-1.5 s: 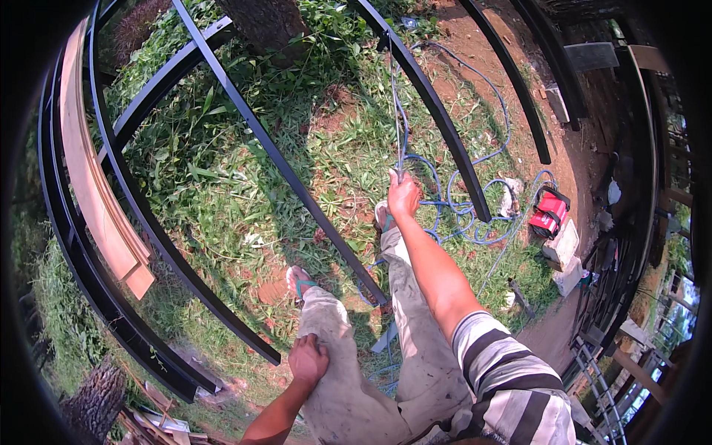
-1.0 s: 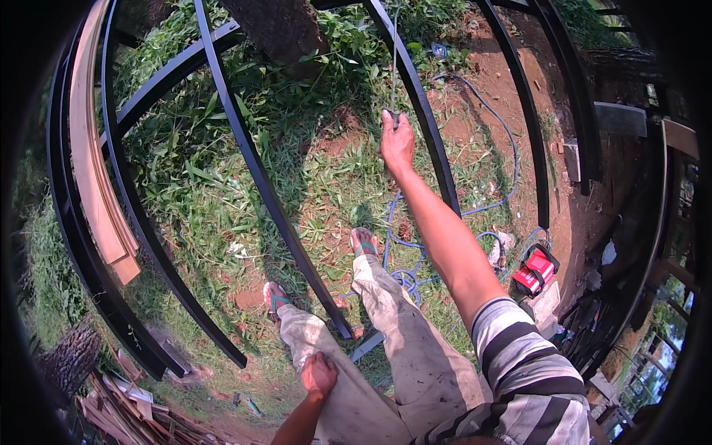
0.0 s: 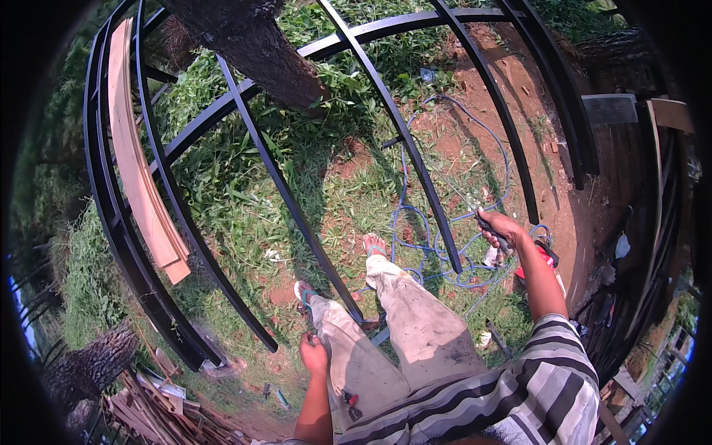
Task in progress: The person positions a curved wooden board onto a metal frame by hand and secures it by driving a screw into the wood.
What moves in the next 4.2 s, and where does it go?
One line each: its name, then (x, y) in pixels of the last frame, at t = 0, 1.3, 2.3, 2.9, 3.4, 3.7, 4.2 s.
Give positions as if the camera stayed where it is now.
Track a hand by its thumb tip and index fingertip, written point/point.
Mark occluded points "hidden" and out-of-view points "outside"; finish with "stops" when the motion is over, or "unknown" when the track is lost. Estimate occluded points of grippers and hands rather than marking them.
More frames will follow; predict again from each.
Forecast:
long-handled paint roller: (462, 198) (500, 300) (361, 230) (239, 147) (254, 196) (302, 266) (377, 347)
left hand: (315, 339)/(310, 334) (274, 377)/(270, 372) (298, 407)/(293, 403) (247, 388)/(248, 385) (231, 365)/(234, 363) (230, 357)/(233, 354) (248, 375)/(249, 371)
right hand: (479, 208)/(482, 229) (505, 307)/(511, 325) (374, 252)/(376, 258) (250, 162)/(255, 166) (270, 214)/(275, 215) (321, 289)/(325, 287) (391, 367)/(392, 366)

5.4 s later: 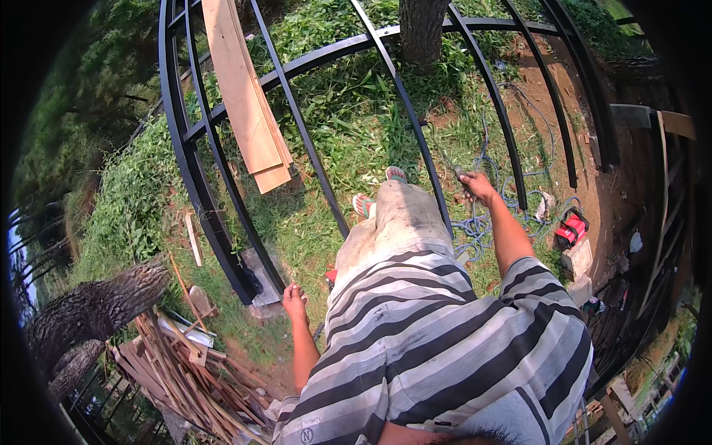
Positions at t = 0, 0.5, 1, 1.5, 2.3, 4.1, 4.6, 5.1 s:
long-handled paint roller: (451, 165) (406, 77) (401, 67) (373, 75) (321, 115) (369, 273) (358, 193) (267, 247)
left hand: (296, 285)/(296, 282) (318, 305)/(319, 304) (321, 275)/(318, 272) (346, 285)/(344, 283) (401, 305)/(399, 303) (462, 344)/(462, 340) (438, 360)/(439, 355) (327, 385)/(327, 382)
right hand: (463, 177)/(462, 181) (417, 89)/(417, 93) (413, 86)/(417, 88) (384, 107)/(387, 91) (324, 129)/(326, 132) (370, 266)/(369, 272) (349, 212)/(360, 204) (284, 264)/(284, 251)

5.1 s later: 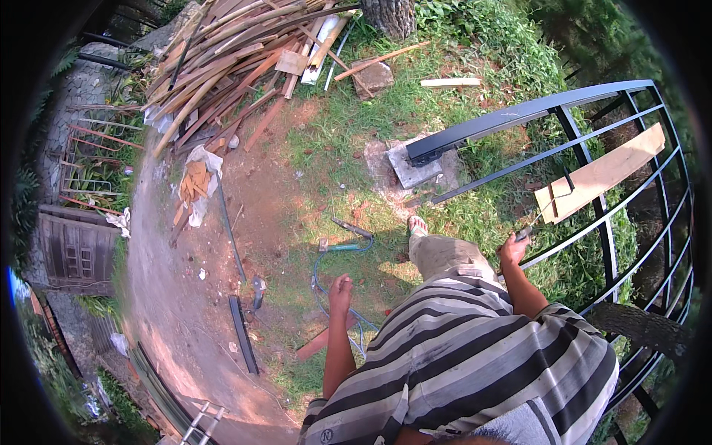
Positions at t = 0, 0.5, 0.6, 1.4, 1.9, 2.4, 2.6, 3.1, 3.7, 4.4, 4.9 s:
long-handled paint roller: (536, 218) (506, 138) (507, 144) (453, 132) (477, 146) (532, 118) (526, 121) (531, 130) (560, 56) (567, 115) (559, 104)
left hand: (348, 276)/(346, 272) (330, 256)/(334, 260) (329, 247)/(333, 251) (293, 70)/(296, 72) outside outside outside outside outside stops
right hand: (517, 231)/(529, 234) (482, 152)/(492, 154) (481, 156)/(484, 159) (427, 137)/(425, 141) (452, 140)/(449, 142) (509, 112)/(505, 114) (498, 112)/(495, 114) (500, 125)/(500, 130) (548, 55)/(550, 59) (550, 109)/(549, 114) (542, 94)/(537, 97)

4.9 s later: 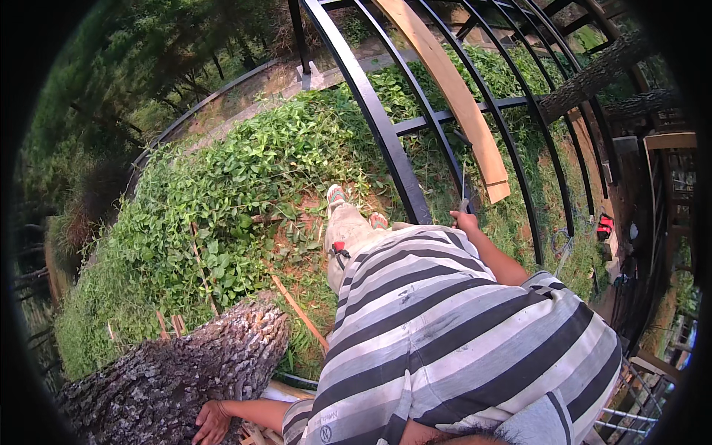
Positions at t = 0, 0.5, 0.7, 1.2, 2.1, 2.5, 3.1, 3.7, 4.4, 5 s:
long-handled paint roller: (464, 191) (453, 181) (444, 162) (462, 169) (472, 211) (439, 144) (415, 84) (408, 58) (443, 49) (495, 80)
left hand: (196, 424)/(193, 443) (198, 381)/(196, 400) (251, 273)/(245, 282) (300, 166)/(301, 164) (336, 147)/(334, 146) (354, 117)/(355, 119) (418, 109)/(428, 92) (429, 70)/(431, 56) (330, 141)/(326, 143) (349, 123)/(349, 127)
right hand: (450, 211)/(454, 219) (439, 194)/(441, 201) (431, 179)/(431, 186) (438, 193)/(440, 203) (445, 224)/(446, 232) (433, 166)/(438, 171) (432, 101)/(433, 96) (428, 51)/(432, 49) (462, 37)/(468, 39) (516, 71)/(518, 73)

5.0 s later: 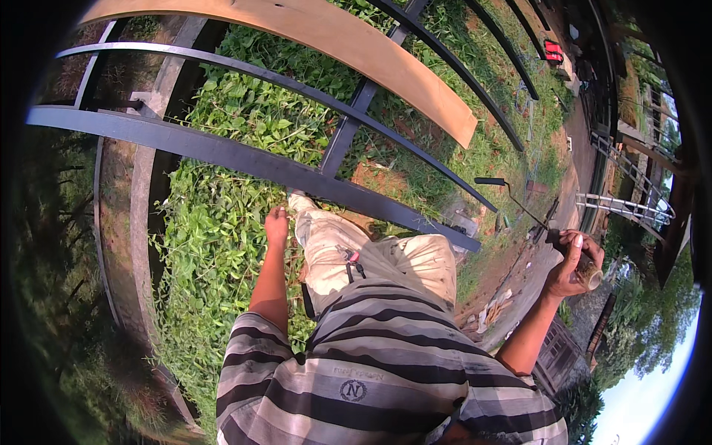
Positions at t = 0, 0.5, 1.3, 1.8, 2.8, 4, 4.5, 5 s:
long-handled paint roller: (540, 222) (570, 272) (429, 116) (404, 122) (455, 152) (481, 158) (513, 128) (493, 68)
stack of wooden boards: (328, 33) (328, 33) (328, 33) (328, 33) (349, 32) (310, 71) (299, 75) (299, 75)
left hand: (284, 208)/(286, 207) (273, 208)/(273, 208) (319, 254)/(321, 252) (349, 264)/(349, 259) (339, 54)/(335, 60) (320, 76)/(315, 80) (317, 104)/(307, 110) (267, 10)/(240, 8)
right hand: (580, 238)/(581, 243) (605, 282)/(600, 287) (419, 119)/(426, 120) (400, 127)/(401, 124) (452, 156)/(454, 150) (474, 158)/(477, 154) (503, 123)/(505, 123) (520, 57)/(521, 51)

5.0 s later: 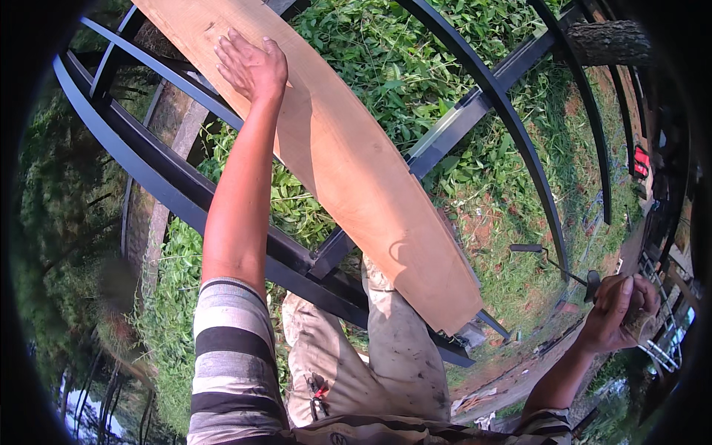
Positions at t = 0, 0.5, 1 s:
long-handled paint roller: (576, 278) (516, 135) (381, 2)

